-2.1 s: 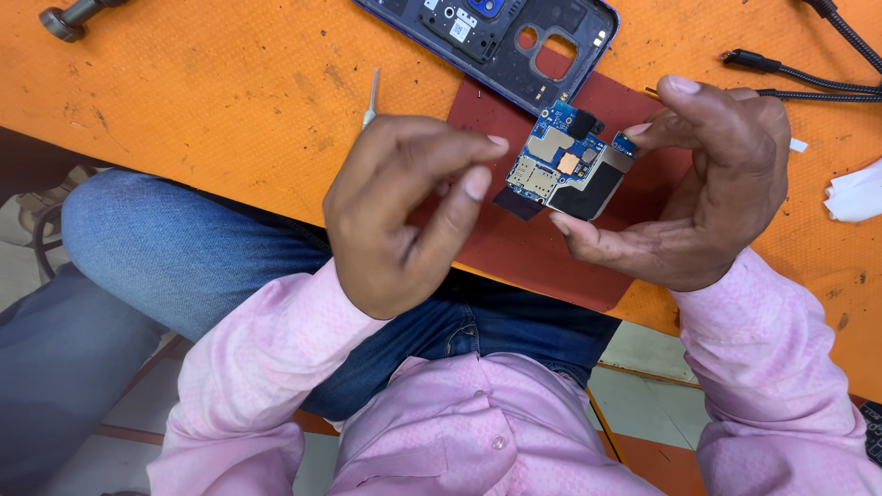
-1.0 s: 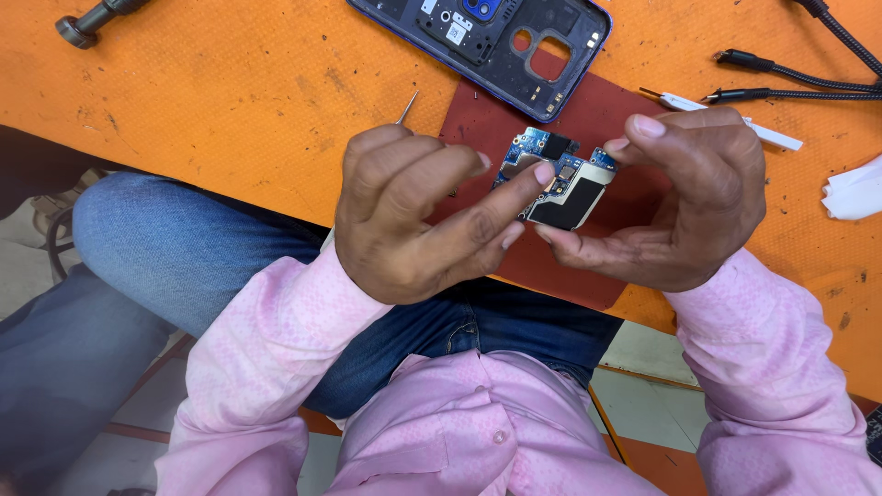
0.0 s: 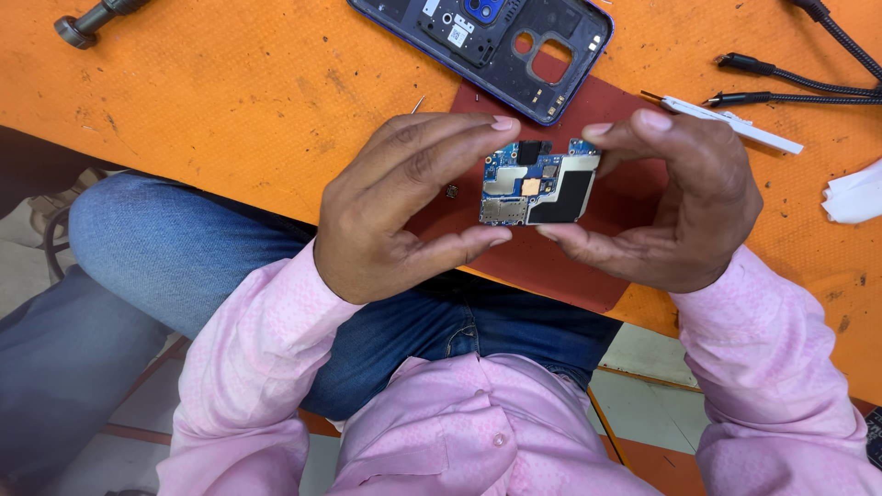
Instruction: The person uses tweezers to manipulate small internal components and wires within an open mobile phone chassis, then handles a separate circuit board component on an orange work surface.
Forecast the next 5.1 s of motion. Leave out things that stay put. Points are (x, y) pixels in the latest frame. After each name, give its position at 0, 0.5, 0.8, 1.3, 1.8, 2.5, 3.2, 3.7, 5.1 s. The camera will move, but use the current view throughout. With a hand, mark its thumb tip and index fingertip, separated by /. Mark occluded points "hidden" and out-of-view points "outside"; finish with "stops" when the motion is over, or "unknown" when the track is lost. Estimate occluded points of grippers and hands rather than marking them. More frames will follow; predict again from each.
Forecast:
blue phone circuit board: (539, 183) (550, 176) (550, 172) (550, 176) (557, 181) (559, 171) (558, 174) (562, 178) (552, 181)
left hand: (503, 238)/(502, 127) (520, 221)/(507, 155) (521, 215)/(501, 157) (519, 224)/(490, 165) (518, 222)/(502, 179) (510, 207)/(500, 176) (514, 213)/(496, 173) (513, 212)/(503, 176) (526, 233)/(551, 219)
right hand: (546, 216)/(645, 117) (537, 224)/(652, 87) (556, 198)/(656, 84) (591, 181)/(610, 164) (602, 161)/(610, 187) (557, 207)/(583, 185) (573, 208)/(583, 192) (565, 218)/(586, 197) (554, 226)/(570, 129)

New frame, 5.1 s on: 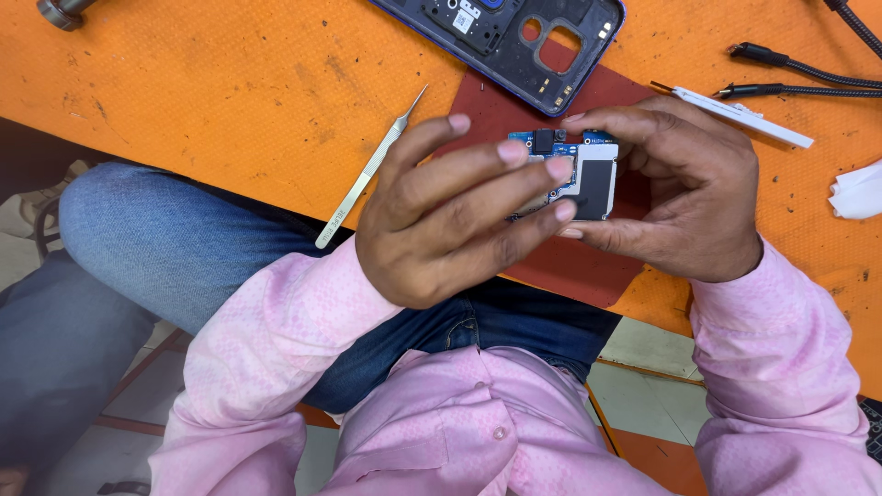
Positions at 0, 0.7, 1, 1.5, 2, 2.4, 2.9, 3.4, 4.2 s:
left hand: (535, 228)/(563, 214) (534, 221)/(560, 214) (533, 229)/(514, 221) (467, 200)/(464, 165) (451, 199)/(447, 178) (517, 233)/(515, 133) (516, 204)/(524, 168) (497, 227)/(515, 209) (431, 178)/(448, 158)
right hand: (563, 221)/(582, 122) (561, 219)/(584, 120) (558, 212)/(580, 114) (577, 215)/(601, 118) (572, 212)/(590, 118) (576, 224)/(595, 124) (597, 185)/(611, 132) (609, 197)/(616, 178) (628, 179)/(635, 170)

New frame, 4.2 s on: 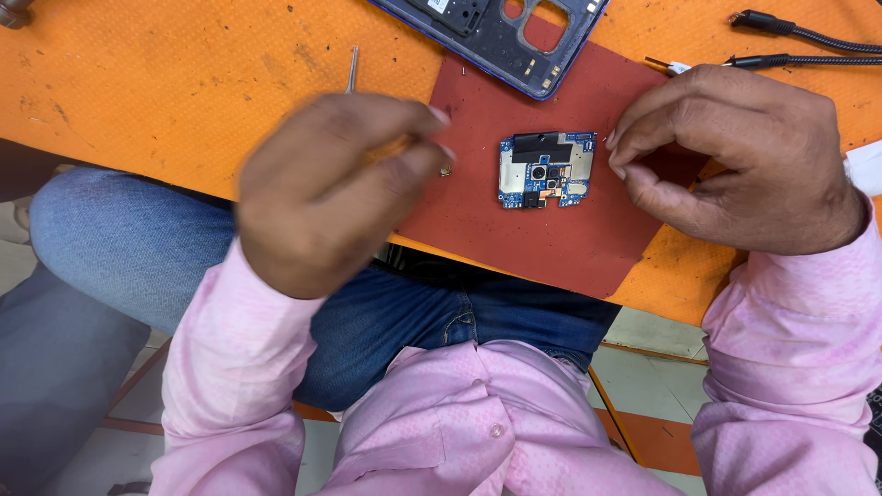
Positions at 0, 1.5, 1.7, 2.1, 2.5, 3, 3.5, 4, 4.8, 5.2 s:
blue phone circuit board: (546, 171) (546, 171) (546, 171) (546, 171) (546, 171) (531, 174) (527, 186) (513, 186) stops
metal tweezers: (351, 80) (337, 113) (388, 156) (498, 250) (429, 230) (410, 217) (423, 216) (376, 258) (398, 262) (399, 263)
left hand: (411, 169)/(427, 147) (327, 116)/(309, 106) (472, 202)/(465, 181) (514, 245)/(540, 204) (495, 210)/(487, 180) (475, 180)/(458, 162) (483, 187)/(469, 160) (442, 224)/(427, 190) (461, 228)/(454, 214) (463, 234)/(456, 217)
right hand: (625, 162)/(632, 153) (578, 200)/(605, 114) (570, 219)/(591, 146) (617, 168)/(621, 166) (597, 131)/(611, 126) (560, 221)/(563, 123) (550, 221)/(566, 136) (550, 228)/(559, 147) (557, 217)/(553, 163) (555, 217)/(553, 163)

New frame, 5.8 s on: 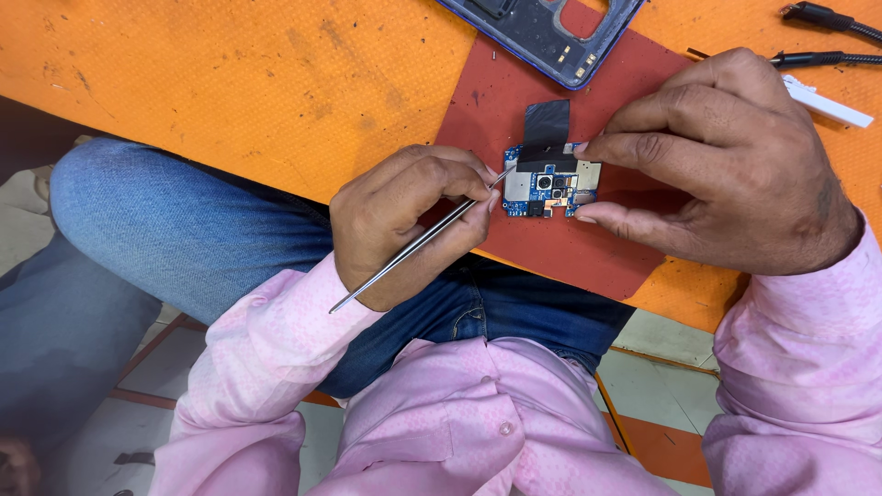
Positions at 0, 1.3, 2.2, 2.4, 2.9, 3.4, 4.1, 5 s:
metal tweezers: (420, 241) (424, 255) (428, 248) (428, 246) (425, 244) (419, 244) (403, 212) (420, 230)
left hand: (490, 203)/(478, 192) (493, 222)/(488, 208) (495, 214)/(486, 198) (493, 208)/(484, 192) (493, 205)/(481, 192) (495, 207)/(483, 192) (469, 195)/(469, 171) (481, 193)/(483, 177)

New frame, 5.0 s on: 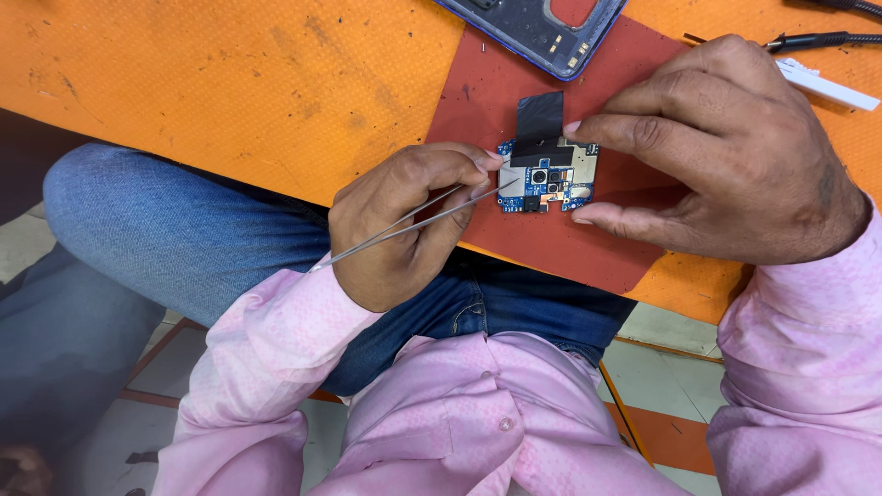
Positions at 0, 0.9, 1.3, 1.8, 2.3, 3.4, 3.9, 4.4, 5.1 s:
metal tweezers: (411, 226) (422, 264) (427, 266) (409, 234) (412, 232) (408, 217) (407, 215) (406, 214) (421, 233)
left hand: (473, 186)/(473, 170) (486, 216)/(484, 201) (489, 219)/(492, 201) (477, 204)/(477, 185) (473, 194)/(473, 178) (488, 193)/(474, 168) (488, 189)/(478, 168) (479, 188)/(476, 169) (491, 202)/(490, 186)
right hand: (587, 215)/(582, 136) (586, 214)/(578, 131) (587, 214)/(583, 138) (588, 213)/(582, 135) (596, 219)/(586, 129) (601, 218)/(603, 136) stops

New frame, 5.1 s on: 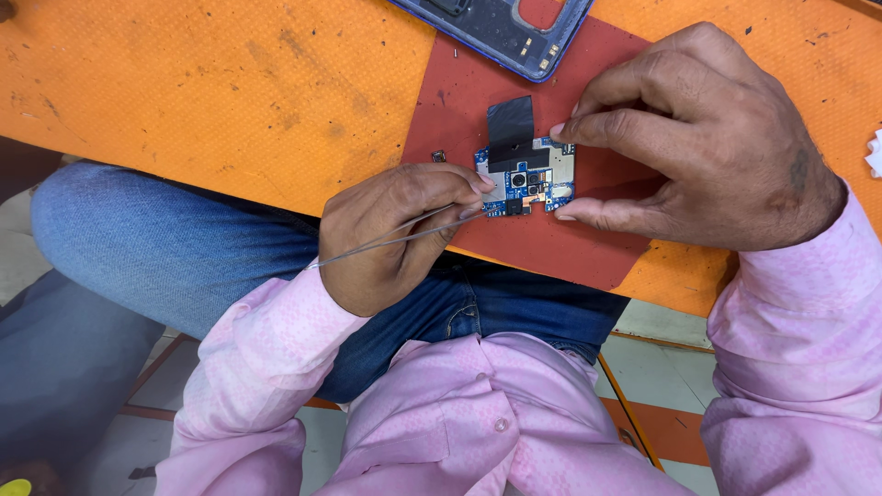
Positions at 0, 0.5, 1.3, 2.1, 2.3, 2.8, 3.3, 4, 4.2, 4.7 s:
blue phone circuit board: (525, 178) (524, 178) (523, 179) (525, 175) (522, 177) (512, 195) (514, 199) (519, 200) (512, 179) (499, 179)
metal tweezers: (398, 236) (402, 239) (386, 229) (296, 146) (300, 151) (317, 158) (329, 158) (337, 157) (337, 241) (386, 243)
left hand: (467, 203)/(463, 187) (480, 207)/(470, 186) (467, 187)/(456, 172) (409, 155)/(393, 130) (412, 158)/(398, 134) (426, 167)/(413, 147) (433, 172)/(419, 154) (434, 168)/(423, 152) (426, 204)/(415, 185) (449, 198)/(429, 179)

